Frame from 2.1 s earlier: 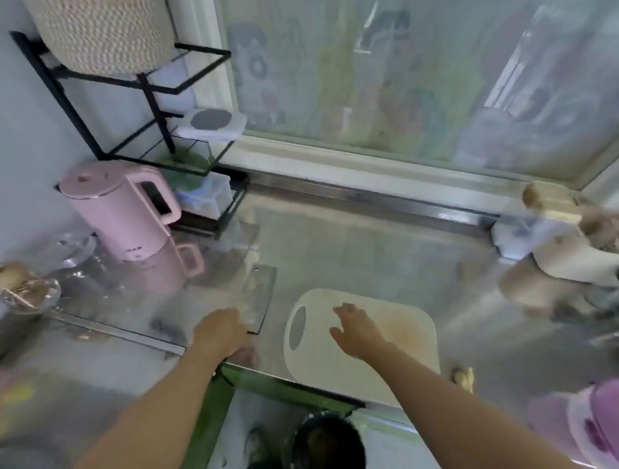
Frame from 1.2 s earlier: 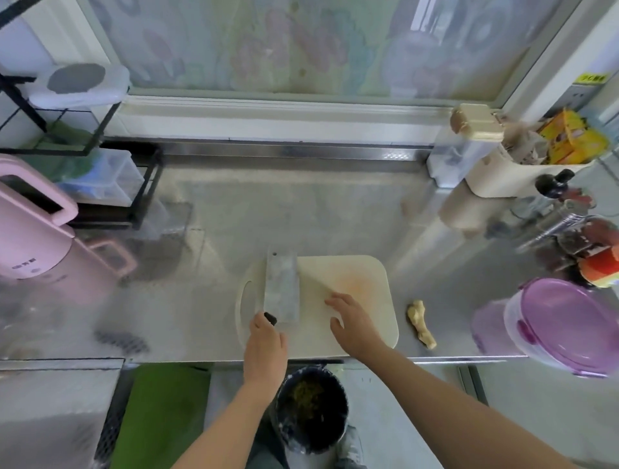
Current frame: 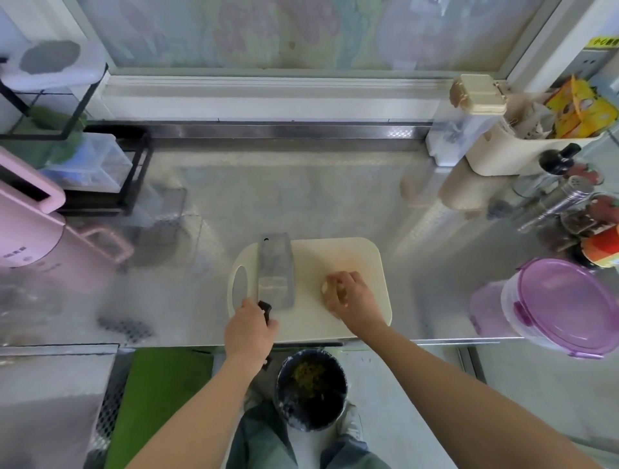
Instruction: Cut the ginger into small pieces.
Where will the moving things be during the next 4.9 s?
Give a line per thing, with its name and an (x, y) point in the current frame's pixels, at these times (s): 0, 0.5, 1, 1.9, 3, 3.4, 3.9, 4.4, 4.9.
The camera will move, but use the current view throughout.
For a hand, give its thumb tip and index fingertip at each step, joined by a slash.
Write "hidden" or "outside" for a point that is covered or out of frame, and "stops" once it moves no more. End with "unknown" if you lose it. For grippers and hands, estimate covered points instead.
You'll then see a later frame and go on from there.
cleaver with black handle: (275, 278) (314, 254) (390, 255) (333, 262) (342, 267) (329, 268) (331, 271) (331, 257) (341, 270)
ginger root: (329, 289) (337, 310) (331, 293) (334, 307) (327, 296) (326, 297) (327, 295) (322, 296) (319, 308)
left hand: (270, 314)/(257, 311) (311, 283)/(320, 292) (339, 292)/(320, 288) (328, 290)/(322, 294) (329, 300)/(324, 290) (325, 297)/(325, 291) (322, 297)/(325, 294) (322, 301)/(314, 296) (310, 303)/(314, 286)
right hand: (331, 288)/(329, 278) (337, 267)/(323, 275) (400, 273)/(394, 275) (348, 282)/(351, 284) (357, 285)/(361, 289) (350, 286)/(352, 288) (355, 291)/(350, 284) (347, 282)/(348, 282) (355, 288)/(359, 294)

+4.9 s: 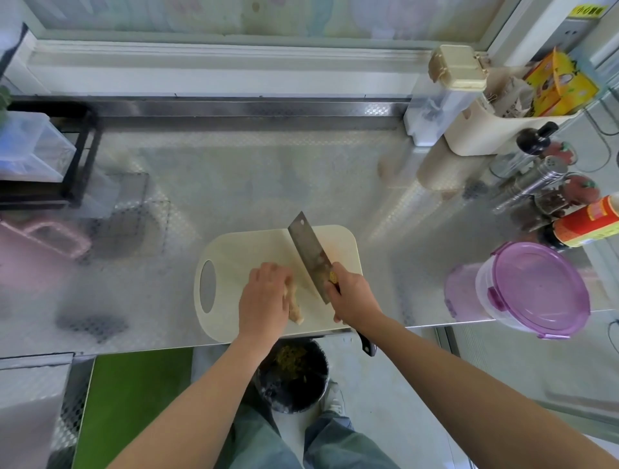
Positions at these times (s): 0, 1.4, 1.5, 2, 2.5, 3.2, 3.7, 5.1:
cleaver with black handle: (315, 261) (288, 264) (285, 264) (322, 249) (293, 261) (276, 252) (304, 239) (295, 259)
ginger root: (293, 302) (291, 287) (291, 288) (282, 293) (286, 304) (285, 303) (286, 292) (285, 295)
left hand: (284, 297)/(287, 279) (287, 300)/(291, 296) (289, 297)/(291, 296) (287, 290)/(276, 293) (287, 294)/(275, 293) (288, 296)/(279, 292) (288, 288)/(285, 293) (291, 297)/(274, 293)
right hand: (330, 280)/(335, 286) (318, 285)/(313, 281) (314, 286)/(310, 285) (334, 270)/(335, 275) (307, 279)/(308, 285) (292, 272)/(293, 276) (317, 262)/(319, 264) (309, 274)/(310, 281)

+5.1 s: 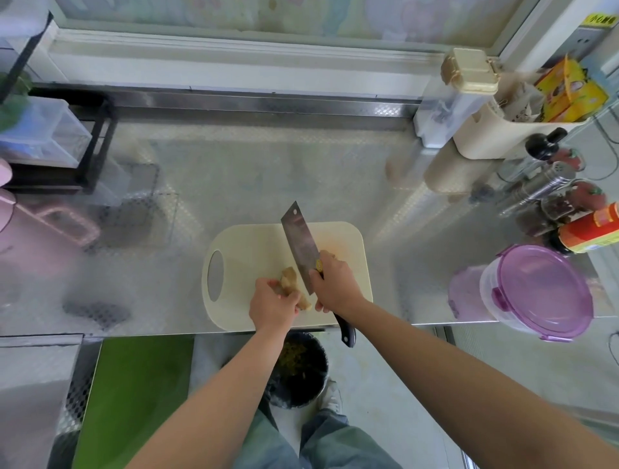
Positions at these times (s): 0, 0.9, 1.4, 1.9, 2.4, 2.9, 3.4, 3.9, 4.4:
cleaver with black handle: (304, 251) (312, 256) (301, 279) (295, 275) (298, 281) (294, 285) (303, 274) (308, 274) (362, 273)
ginger root: (292, 287) (287, 282) (259, 270) (260, 270) (261, 270) (262, 269) (261, 270) (262, 267) (290, 276)
left hand: (298, 290)/(281, 285) (291, 286)/(279, 280) (266, 273)/(255, 270) (268, 277)/(255, 272) (271, 276)/(256, 270) (271, 276)/(254, 268) (268, 277)/(253, 268) (280, 274)/(256, 271) (297, 290)/(283, 275)
right hand: (317, 268)/(318, 274) (328, 271)/(329, 272) (317, 285)/(329, 288) (314, 286)/(310, 273) (317, 292)/(315, 282) (315, 299)/(315, 294) (322, 292)/(321, 288) (319, 288)/(321, 283) (365, 288)/(371, 290)

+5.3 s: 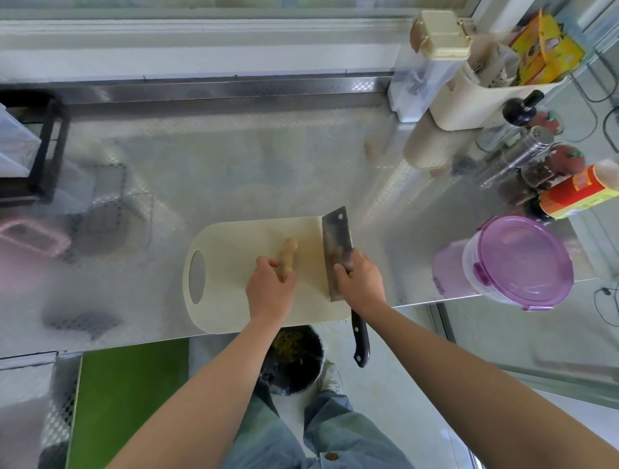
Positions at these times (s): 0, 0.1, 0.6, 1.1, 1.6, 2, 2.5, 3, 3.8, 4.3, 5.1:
cleaver with black handle: (339, 254) (356, 253) (369, 258) (351, 261) (324, 255) (307, 273) (305, 264) (302, 264) (284, 264) (266, 240) (256, 237)
ginger root: (287, 258) (290, 259) (290, 264) (289, 265) (280, 277) (278, 279) (278, 280) (288, 285) (262, 283) (266, 279) (262, 274)
left hand: (288, 268)/(277, 264) (289, 270)/(279, 266) (285, 270)/(283, 276) (284, 268)/(281, 276) (260, 279)/(266, 270) (272, 271)/(250, 274) (279, 270)/(260, 260) (275, 296)/(283, 278) (274, 275)/(261, 267) stops
right hand: (341, 263)/(346, 264) (356, 262)/(361, 266) (370, 265)/(375, 265) (358, 272)/(362, 274) (332, 266)/(337, 271) (318, 286)/(326, 289) (320, 278)/(324, 280) (315, 283)/(318, 279) (295, 284)/(297, 280) (281, 259)/(283, 256) (280, 264)/(277, 256)

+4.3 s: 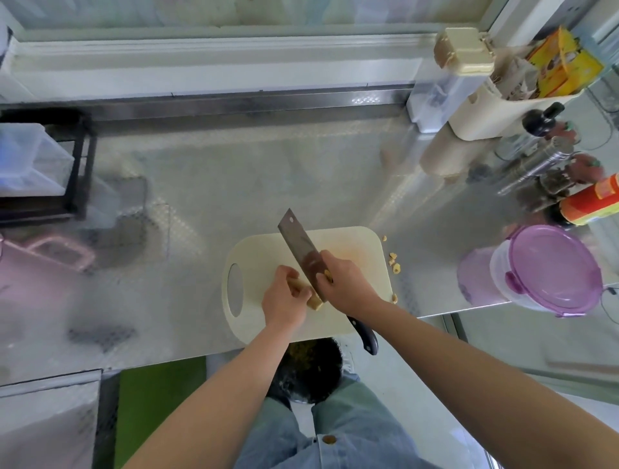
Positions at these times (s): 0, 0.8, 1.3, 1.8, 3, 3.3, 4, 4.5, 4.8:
cleaver with black handle: (305, 254) (294, 251) (291, 252) (292, 252) (376, 249) (351, 259) (379, 246) (328, 263) (320, 267)
ginger root: (305, 292) (296, 285) (290, 281) (293, 278) (329, 285) (337, 284) (341, 290) (355, 305) (355, 305)
left hand: (309, 288)/(299, 277) (308, 288)/(300, 279) (301, 290)/(301, 280) (307, 288)/(301, 278) (319, 287)/(304, 269) (320, 284)/(303, 267) (312, 285)/(302, 279) (340, 254)/(342, 273) (314, 266)/(324, 280)
right hand: (320, 272)/(321, 269) (317, 277)/(314, 269) (316, 284)/(312, 271) (313, 279)/(315, 272) (380, 261)/(381, 261) (360, 273)/(363, 272) (392, 263)/(385, 257) (347, 283)/(343, 267) (376, 271)/(357, 260)

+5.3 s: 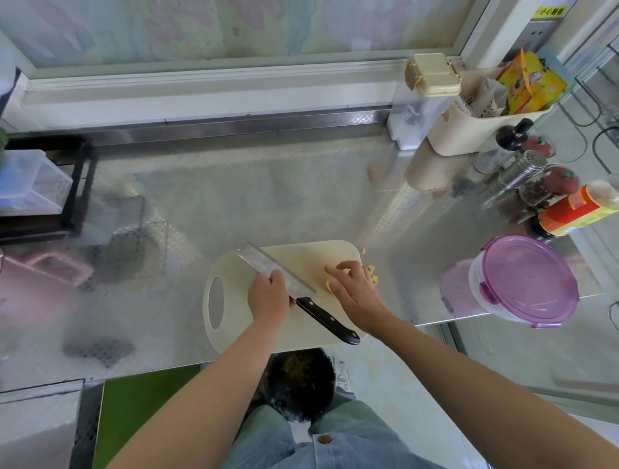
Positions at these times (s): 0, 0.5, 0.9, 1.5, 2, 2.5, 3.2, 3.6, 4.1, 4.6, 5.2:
cleaver with black handle: (281, 276) (301, 249) (306, 264) (304, 270) (304, 270) (297, 264) (298, 268) (298, 265) (290, 261) stops
ginger root: (284, 307) (284, 307) (289, 300) (295, 296) (296, 296) (288, 287) (289, 284) (289, 278) (285, 270) stops
left hand: (273, 276)/(283, 289) (289, 273)/(290, 273) (284, 297)/(291, 287) (289, 311)/(297, 295) (295, 313)/(299, 301) (291, 298)/(294, 294) (289, 300)/(293, 297) (284, 307)/(291, 301) (292, 299)/(294, 300) stops
right hand: (331, 276)/(325, 266) (324, 282)/(320, 274) (322, 294)/(326, 296) (322, 298)/(324, 297) (321, 293)/(326, 295) (320, 285)/(323, 283) (323, 288)/(321, 281) (323, 287)/(322, 284) (313, 287)/(314, 285) stops

